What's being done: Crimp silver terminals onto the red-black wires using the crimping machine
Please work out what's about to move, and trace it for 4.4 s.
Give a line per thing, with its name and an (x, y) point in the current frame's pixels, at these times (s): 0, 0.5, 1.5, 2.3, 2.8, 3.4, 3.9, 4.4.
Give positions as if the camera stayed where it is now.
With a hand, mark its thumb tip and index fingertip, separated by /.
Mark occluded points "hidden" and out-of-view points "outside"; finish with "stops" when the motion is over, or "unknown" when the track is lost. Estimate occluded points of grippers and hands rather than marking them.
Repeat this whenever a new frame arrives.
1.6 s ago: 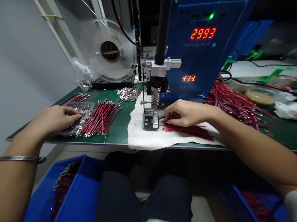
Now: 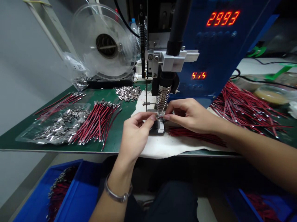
red-black wire: (177, 114) (177, 114) (178, 114) (177, 114) (177, 114) (177, 115) (178, 117) (185, 126)
right hand: (165, 118)/(168, 120) (165, 117)/(167, 119) (166, 117)/(167, 119) (165, 117)/(167, 119) (165, 117)/(166, 119) (168, 119)/(168, 120) (169, 121)/(167, 124) (172, 129)/(169, 130)

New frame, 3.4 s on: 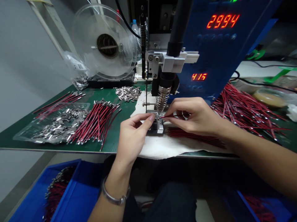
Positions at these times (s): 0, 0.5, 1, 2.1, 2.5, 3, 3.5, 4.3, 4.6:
red-black wire: (176, 116) (178, 117) (185, 127) (186, 129) (186, 130) (242, 104) hidden hidden hidden
silver terminal: (156, 116) (157, 116) (157, 118) (157, 118) (157, 118) (128, 111) hidden hidden hidden
silver terminal: hidden hidden hidden hidden hidden hidden hidden (73, 112) (107, 105)
left hand: (155, 117)/(155, 117) (155, 117)/(155, 117) (155, 118)/(155, 119) (156, 118)/(156, 119) (156, 118)/(155, 118) (129, 112)/(127, 112) (105, 96)/(105, 95) (78, 110)/(73, 116) (109, 106)/(108, 112)
right hand: (167, 119)/(167, 121) (168, 122)/(167, 125) (172, 130)/(168, 131) (171, 128)/(173, 131) (171, 128)/(173, 130) (242, 103)/(234, 103) (217, 115)/(214, 116) (182, 126)/(179, 128) (184, 126)/(181, 129)

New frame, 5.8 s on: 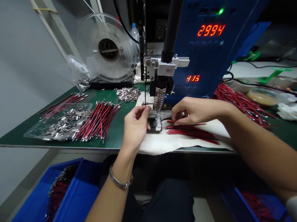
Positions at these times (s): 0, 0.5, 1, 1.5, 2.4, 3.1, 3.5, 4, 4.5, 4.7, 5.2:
red-black wire: (185, 124) (180, 110) (175, 111) stops
silver terminal: (150, 109) (156, 114) stops
left hand: (151, 107)/(150, 110) (155, 113)/(153, 112) stops
right hand: (176, 124)/(176, 126) (170, 117)/(173, 120) (163, 118)/(163, 120) (162, 118)/(166, 119) (162, 116)/(165, 119) stops

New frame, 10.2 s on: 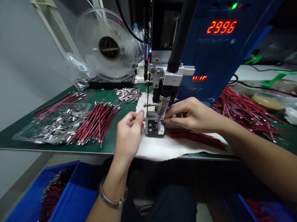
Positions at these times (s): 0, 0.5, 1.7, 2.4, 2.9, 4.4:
red-black wire: (179, 117) (180, 116) (180, 113) (180, 113) (181, 123) hidden
left hand: (145, 111)/(143, 123) (145, 111)/(144, 123) (145, 111)/(144, 124) (145, 111)/(144, 124) (141, 123)/(146, 130) unknown
right hand: (168, 121)/(164, 125) (168, 122)/(164, 124) (167, 119)/(168, 123) (167, 117)/(168, 122) (169, 125)/(169, 129) (182, 130)/(178, 131)

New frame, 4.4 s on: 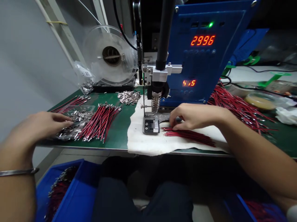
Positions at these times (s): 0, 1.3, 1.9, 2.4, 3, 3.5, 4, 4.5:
red-black wire: (180, 128) (173, 113) stops
silver terminal: hidden (117, 111) (150, 116) (151, 116) (153, 117) stops
right hand: (175, 128)/(172, 130) (162, 119)/(165, 123) (160, 120)/(162, 122) stops

